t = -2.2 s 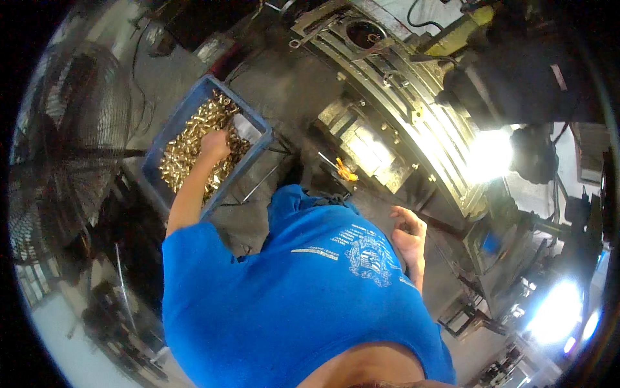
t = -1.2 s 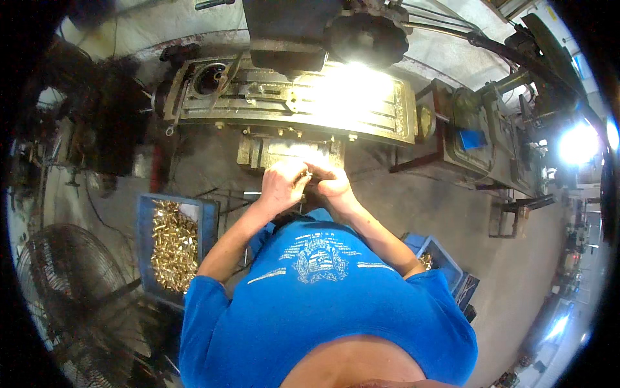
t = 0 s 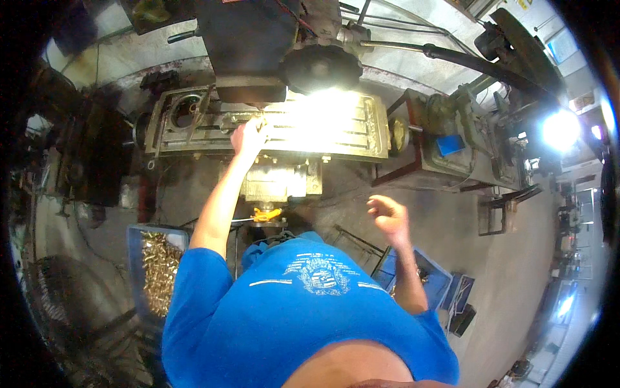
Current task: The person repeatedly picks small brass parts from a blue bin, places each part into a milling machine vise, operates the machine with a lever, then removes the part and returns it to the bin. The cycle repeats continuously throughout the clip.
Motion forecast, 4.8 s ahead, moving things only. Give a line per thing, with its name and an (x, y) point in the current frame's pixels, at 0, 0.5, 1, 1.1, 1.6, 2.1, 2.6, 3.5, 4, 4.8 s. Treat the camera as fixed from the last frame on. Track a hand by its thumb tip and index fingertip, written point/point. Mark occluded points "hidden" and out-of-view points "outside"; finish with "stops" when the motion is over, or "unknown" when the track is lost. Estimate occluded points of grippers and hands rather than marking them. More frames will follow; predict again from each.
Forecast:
long metal feed lever with black grip: (455, 58) (469, 69) (395, 171) (392, 167) (385, 164) (366, 162) (358, 161) (351, 161) stops
left hand: (272, 126)/(262, 130) (276, 124)/(260, 135) (276, 125)/(262, 138) (273, 126)/(261, 138) (272, 127)/(258, 138) (267, 127)/(252, 137) stops

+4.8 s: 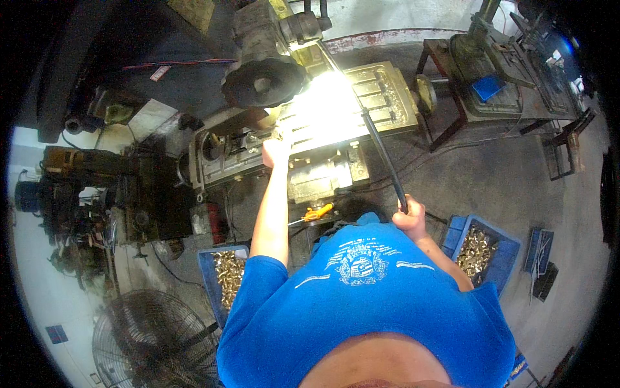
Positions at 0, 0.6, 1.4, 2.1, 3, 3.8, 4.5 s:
right hand: (397, 213)/(403, 211) (397, 212)/(403, 210) (397, 210)/(403, 211) (397, 211)/(402, 210) (396, 209)/(402, 209) (395, 207)/(401, 207) (406, 228)/(412, 223)

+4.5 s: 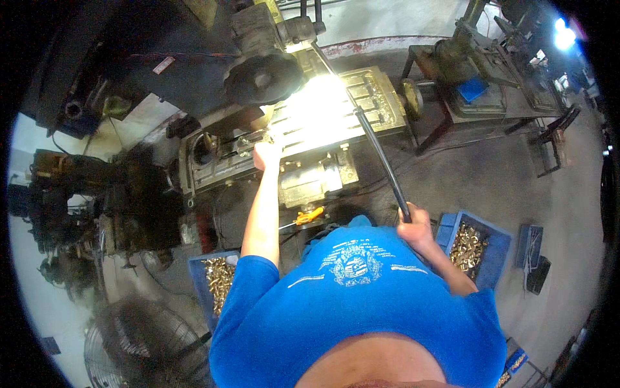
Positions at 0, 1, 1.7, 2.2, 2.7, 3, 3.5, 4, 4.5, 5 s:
small brass fitting: (269, 139) (269, 135) (391, 179) (448, 211) hidden hidden hidden hidden hidden hidden
long metal feed lever with black grip: (370, 134) outside stops
yellow-handled screwdriver: (304, 219) (304, 219) (304, 219) (304, 219) (303, 220) (314, 214) (338, 207) (307, 161) (317, 214) (301, 215)
left hand: (280, 133)/(273, 150) (279, 133)/(272, 135) (384, 179)/(381, 174) (337, 184)/(335, 180) (302, 227)/(294, 223) (312, 219)/(305, 216) (282, 199)/(280, 197) (291, 205)/(293, 196) (319, 216)/(317, 203) (299, 220)/(299, 215)
right hand: (399, 224)/(404, 220) (440, 233)/(423, 223) (401, 207)/(392, 184) (433, 227)/(435, 213) (464, 226)/(469, 215) (358, 210)/(347, 193) (364, 218)/(361, 210) (319, 157)/(299, 141) (343, 220)/(337, 210) (378, 226)/(370, 216)

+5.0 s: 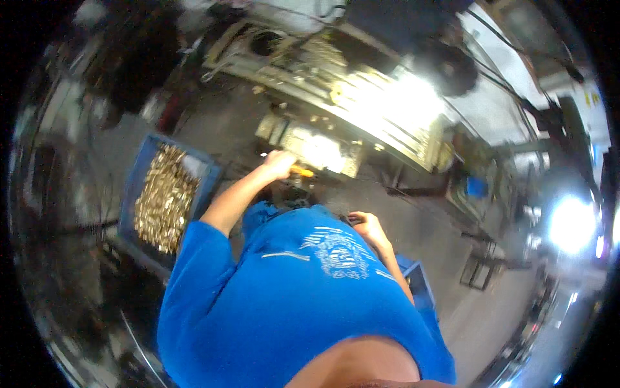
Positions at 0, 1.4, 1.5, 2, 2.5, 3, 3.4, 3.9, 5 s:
small brass fitting: hidden (173, 167) (196, 153) (324, 143) (343, 155) (334, 85) (335, 84) (331, 89) (336, 94)
long metal feed lever with black grip: (536, 113) (536, 113) (536, 113) (536, 113) (536, 113) (536, 113) (536, 113) hidden (437, 176)
left hand: (285, 171)/(288, 167) (179, 166)/(175, 164) (196, 154)/(193, 152) (327, 147)/(329, 152) (338, 159)/(343, 151) (339, 94)/(336, 94) (344, 94)/(334, 93) (345, 94)/(324, 100) (344, 97)/(325, 100)
right hand: (352, 228)/(349, 214) (360, 220)/(355, 208) (346, 207)/(339, 191) (325, 185)/(330, 148) (341, 177)/(347, 149) (364, 221)/(366, 205) (402, 219)/(406, 200) unknown

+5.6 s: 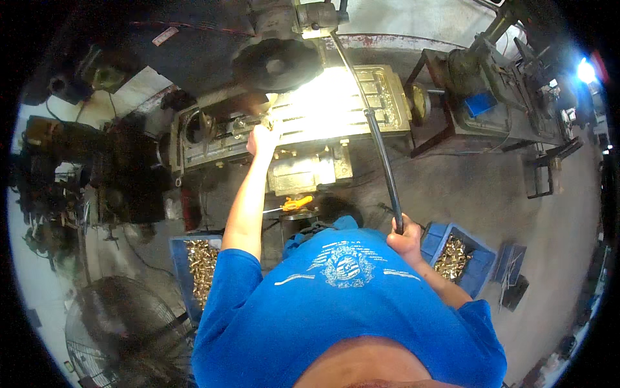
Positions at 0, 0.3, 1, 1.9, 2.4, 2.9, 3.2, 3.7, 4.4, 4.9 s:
right hand: (391, 236)/(397, 233) (389, 232)/(395, 229) (385, 220)/(390, 221) (384, 216)/(388, 214) (384, 214)/(388, 214) stops

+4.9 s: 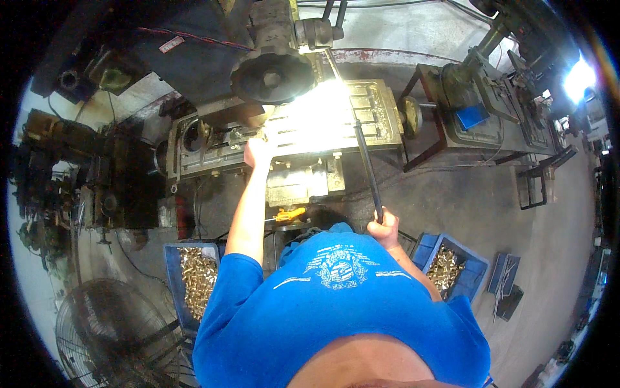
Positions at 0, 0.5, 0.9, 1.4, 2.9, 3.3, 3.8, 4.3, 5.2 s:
long metal feed lever with black grip: (363, 148) (363, 148) (367, 152) outside stops
yellow-handled screwdriver: (284, 216) (284, 216) (284, 216) (284, 216) (286, 215) (310, 222) (326, 229) (296, 184) (280, 225)
left hand: (276, 132)/(264, 146) (275, 130)/(264, 147) (276, 128)/(265, 144) (276, 134)/(269, 142) (276, 210)/(269, 211) (293, 215)/(289, 208) (273, 199)/(268, 203) (262, 220)/(266, 216) (281, 228)/(280, 220)
right hand: (374, 222)/(379, 223) (372, 216)/(376, 216) (378, 235)/(384, 233) (435, 275)/(412, 246) (425, 260)/(431, 254) (331, 226)/(330, 210) (336, 235)/(339, 228) (322, 201)/(327, 194) (313, 227)/(304, 212)

